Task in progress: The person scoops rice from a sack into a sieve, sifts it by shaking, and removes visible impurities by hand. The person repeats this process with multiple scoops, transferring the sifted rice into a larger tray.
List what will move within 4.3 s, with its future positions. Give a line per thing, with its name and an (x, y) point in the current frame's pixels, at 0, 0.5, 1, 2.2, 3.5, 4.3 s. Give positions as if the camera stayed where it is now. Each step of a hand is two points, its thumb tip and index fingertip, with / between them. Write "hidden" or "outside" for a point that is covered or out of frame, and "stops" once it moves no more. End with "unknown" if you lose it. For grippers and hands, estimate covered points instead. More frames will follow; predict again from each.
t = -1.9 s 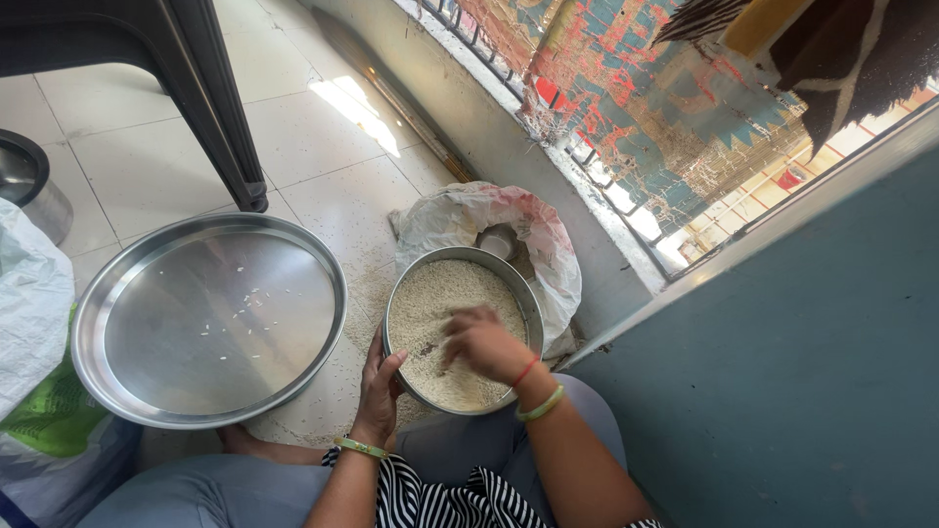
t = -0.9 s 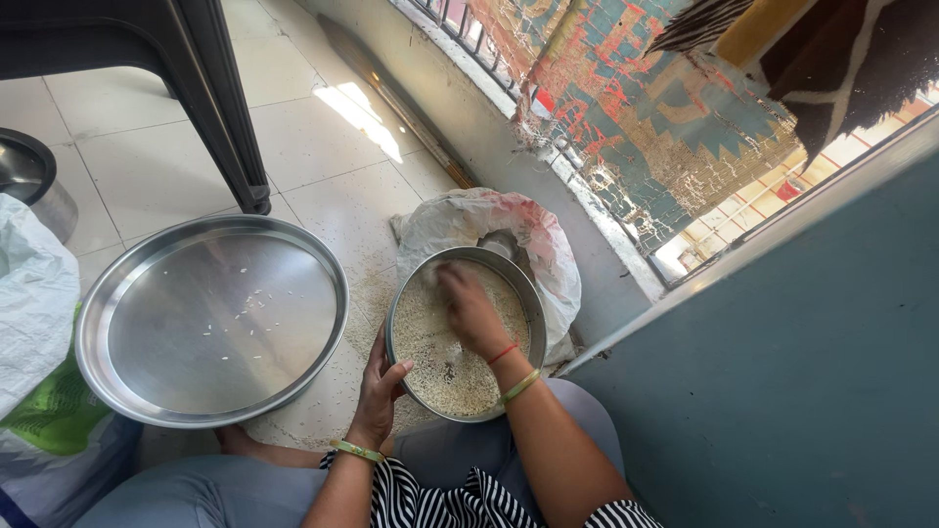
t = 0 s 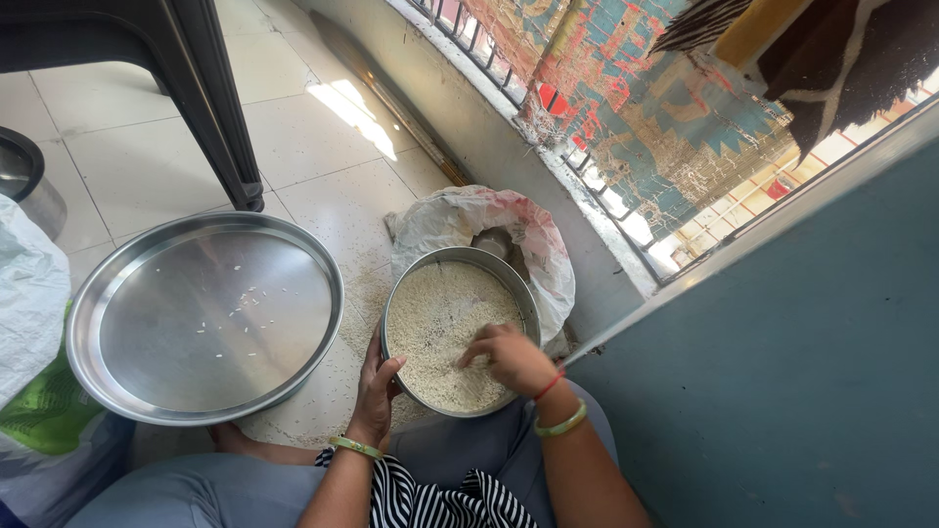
right hand: (497, 370)/(464, 370) (479, 326)/(451, 298) (499, 368)/(471, 357) (483, 334)/(460, 300) (475, 355)/(451, 365) (472, 358)/(439, 327)

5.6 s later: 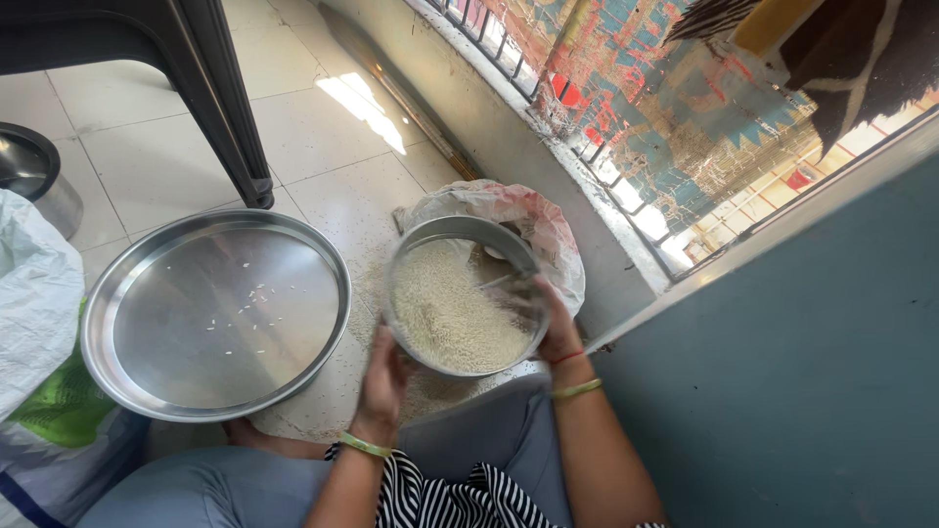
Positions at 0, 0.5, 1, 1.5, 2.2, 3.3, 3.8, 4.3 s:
round metal sieve with rice: (465, 296) (475, 283) (470, 290) (462, 299) (466, 285) (463, 286) (475, 280) (480, 274)
left hand: (373, 330)/(392, 310) (358, 333)/(357, 304) (361, 341)/(359, 312) (359, 344)/(356, 312) stops
right hand: (535, 282)/(517, 280) (543, 287)/(532, 277) (539, 292)/(523, 282) (536, 297)/(528, 284) (532, 299)/(524, 287) (527, 302)/(523, 291) (532, 302)/(525, 291) (537, 294)/(528, 284)

